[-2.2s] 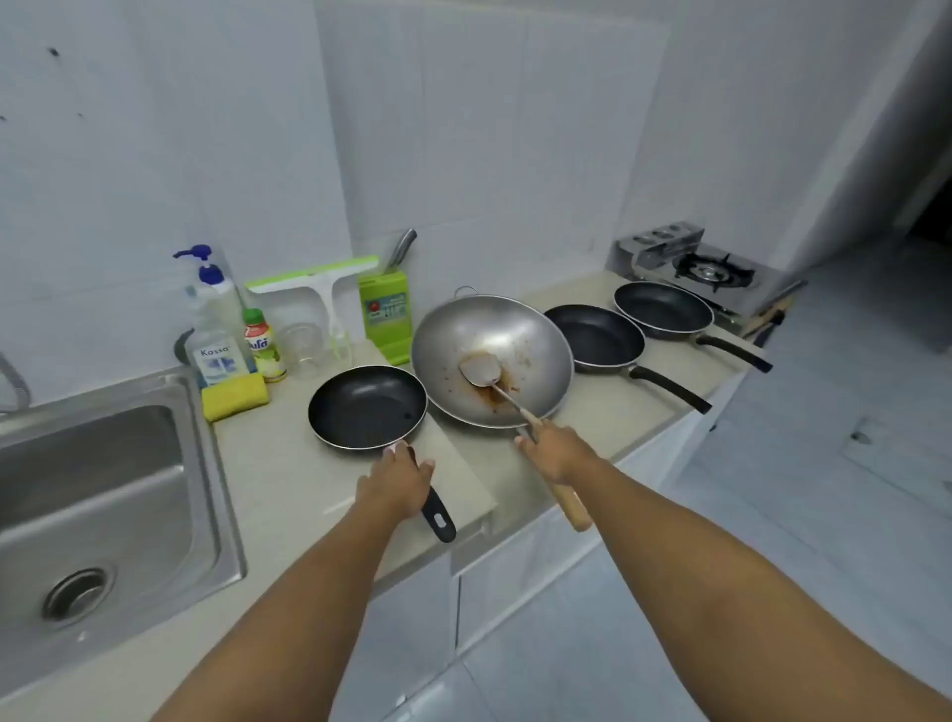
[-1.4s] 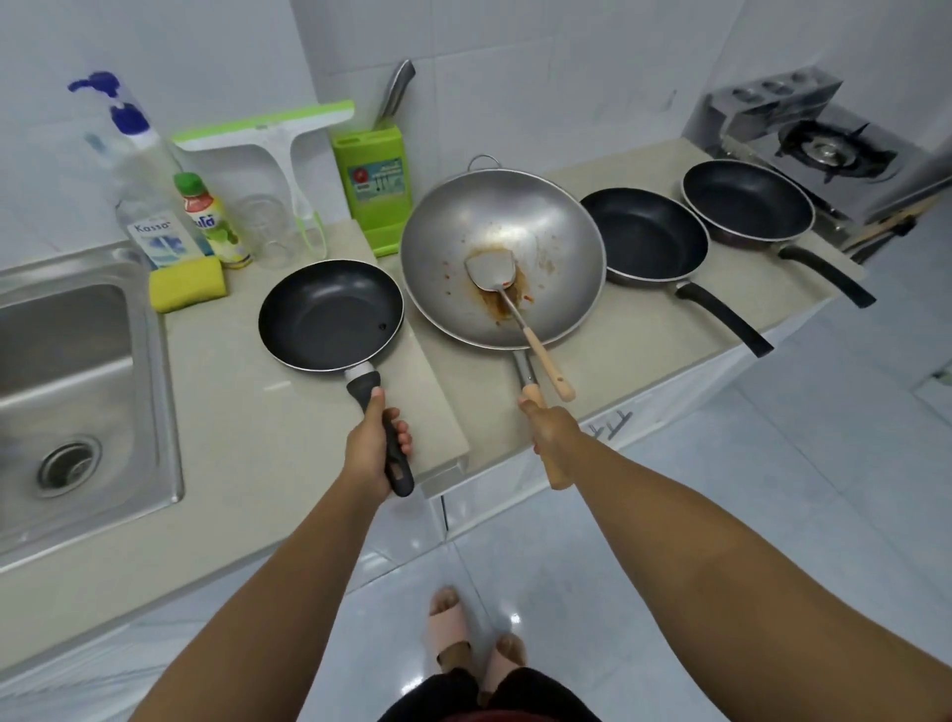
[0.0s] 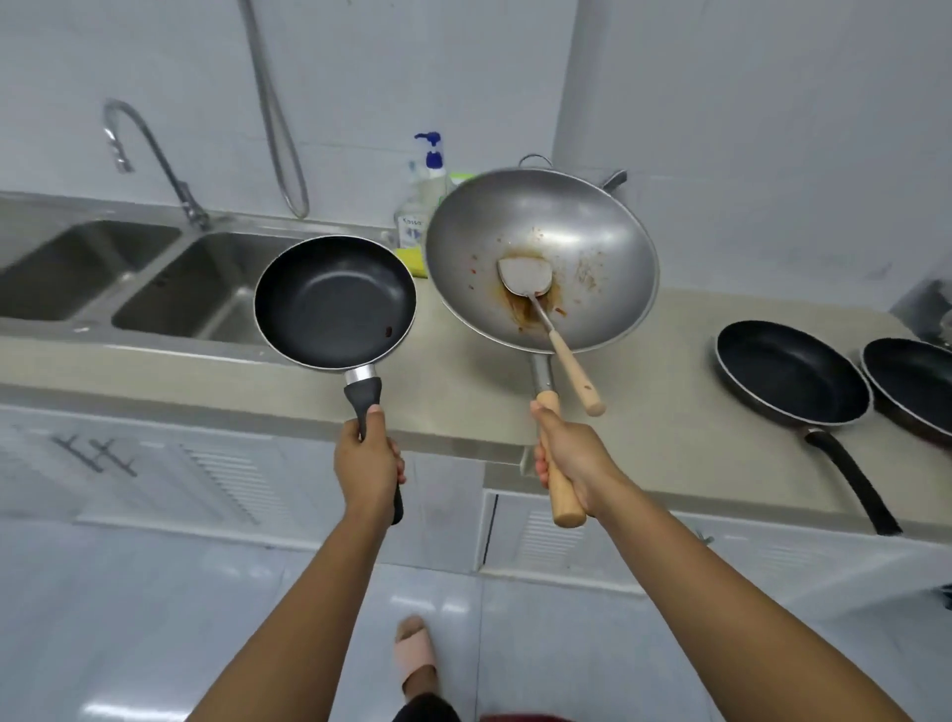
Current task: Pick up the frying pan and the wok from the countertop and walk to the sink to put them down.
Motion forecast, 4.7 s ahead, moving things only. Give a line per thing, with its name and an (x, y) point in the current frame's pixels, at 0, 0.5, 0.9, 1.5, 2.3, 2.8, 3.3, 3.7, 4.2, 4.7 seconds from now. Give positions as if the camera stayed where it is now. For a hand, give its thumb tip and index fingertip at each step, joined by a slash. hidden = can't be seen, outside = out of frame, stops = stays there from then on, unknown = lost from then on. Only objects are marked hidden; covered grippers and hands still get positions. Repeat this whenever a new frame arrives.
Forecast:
small black frying pan: (335, 302) (16, 414) outside outside outside outside outside outside outside outside
steel wok with spatula: (540, 260) (282, 277) outside outside outside outside outside outside outside outside
left hand: (373, 410)/(386, 431) (131, 518)/(161, 536) outside outside outside outside outside outside outside outside
right hand: (532, 402)/(535, 440) (331, 423)/(346, 467) (39, 481)/(70, 518) outside outside outside outside outside outside outside

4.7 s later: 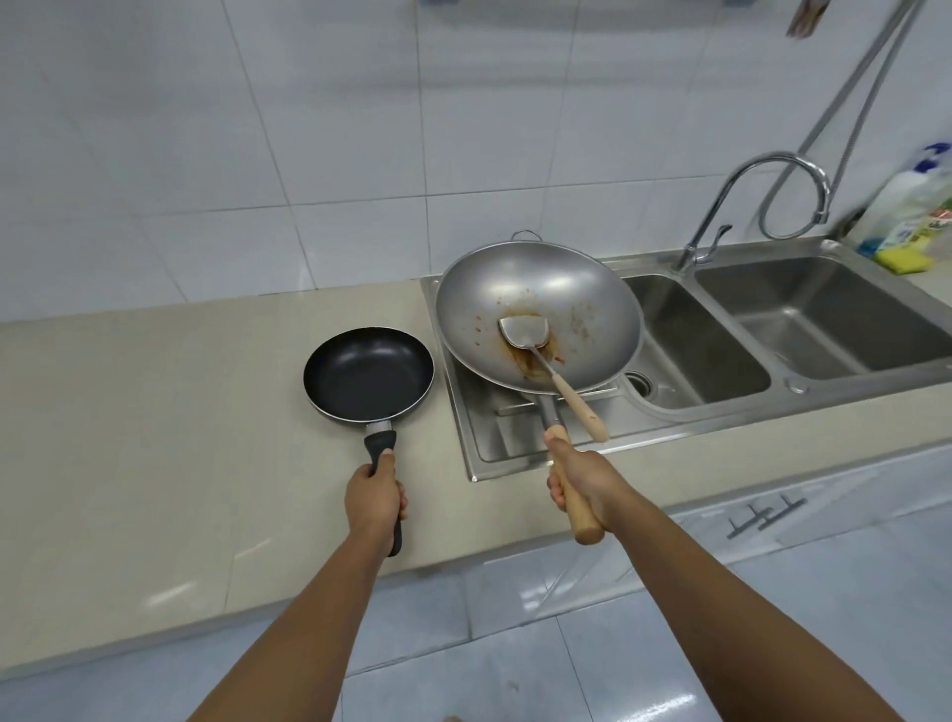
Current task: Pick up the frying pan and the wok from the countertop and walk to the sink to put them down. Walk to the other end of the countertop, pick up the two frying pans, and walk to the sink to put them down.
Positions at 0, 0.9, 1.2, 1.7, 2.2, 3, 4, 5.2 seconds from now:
left hand: (386, 455)/(395, 478) (413, 486)/(394, 479) (454, 476)/(419, 435) (682, 465)/(668, 420) (927, 529)/(899, 485) outside outside outside
right hand: (547, 428)/(544, 474) (532, 489)/(552, 460) (539, 486)/(559, 451) (733, 474)/(749, 456) outside outside outside outside

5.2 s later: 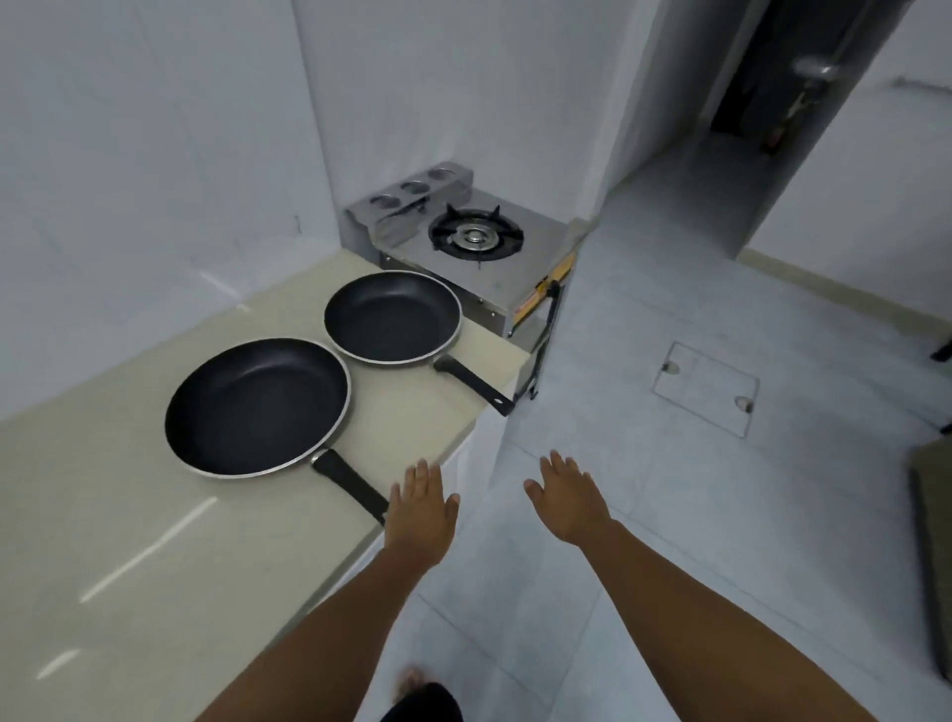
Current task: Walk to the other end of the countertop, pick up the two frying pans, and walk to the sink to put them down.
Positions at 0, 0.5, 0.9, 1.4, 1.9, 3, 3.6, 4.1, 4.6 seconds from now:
large black frying pan: (257, 406) (257, 406) (262, 407) (269, 410) (263, 422) outside hidden hidden hidden
large black frying pan: (393, 317) (393, 317) (397, 315) (396, 314) (399, 315) (38, 537) hidden hidden hidden
left hand: (451, 490)/(430, 459) (375, 474)/(332, 462) (373, 479)/(344, 483) (377, 449)/(397, 468) (376, 461)/(399, 477) outside unknown
right hand: (532, 479)/(545, 458) (463, 398)/(485, 379) (451, 376)/(469, 395) (444, 384)/(464, 388) (452, 394)/(466, 388) (294, 585)/(318, 563) outside unknown

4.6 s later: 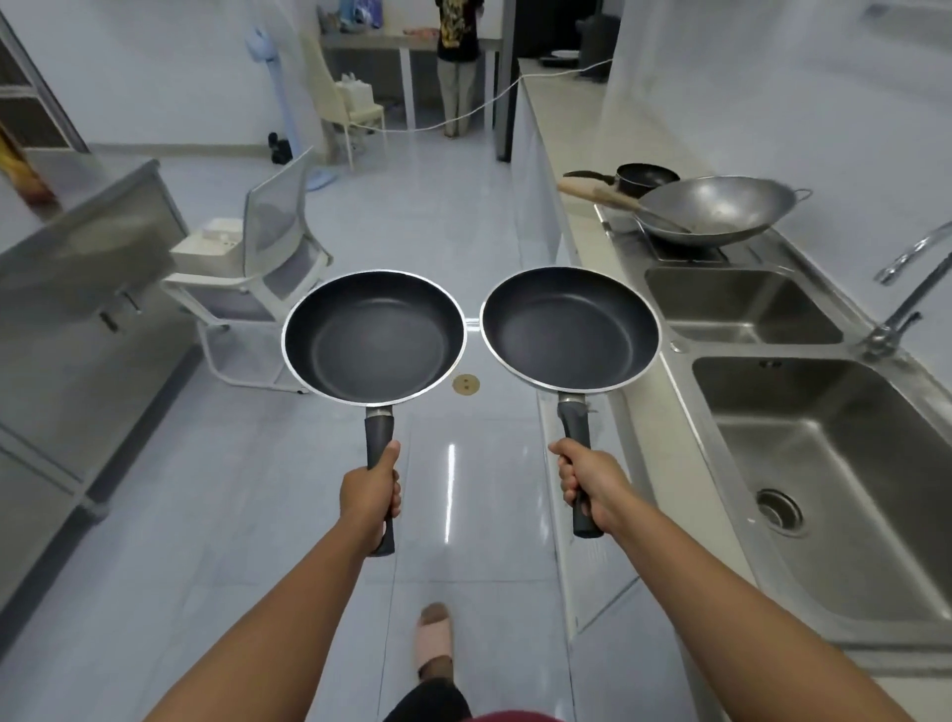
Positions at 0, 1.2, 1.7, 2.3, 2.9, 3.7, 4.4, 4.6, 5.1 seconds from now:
large black frying pan: (375, 338) (397, 162) (416, 118) (501, 90) (567, 96) (590, 100) stops
large black frying pan: (570, 329) (483, 151) (493, 110) (562, 97) (600, 108) (602, 113) (609, 121) stops
left hand: (396, 446)/(397, 478) (409, 210)/(408, 222) (417, 160)/(413, 171) (485, 125)/(477, 132) (544, 123)/(532, 127) (563, 123)/(552, 126) (563, 124)/(566, 128) stops
right hand: (550, 449)/(563, 460) (479, 206)/(485, 203) (481, 158)/(485, 155) (534, 140)/(533, 136) (564, 144)/(561, 139) (564, 143)/(559, 137) (567, 145)/(573, 150) stops

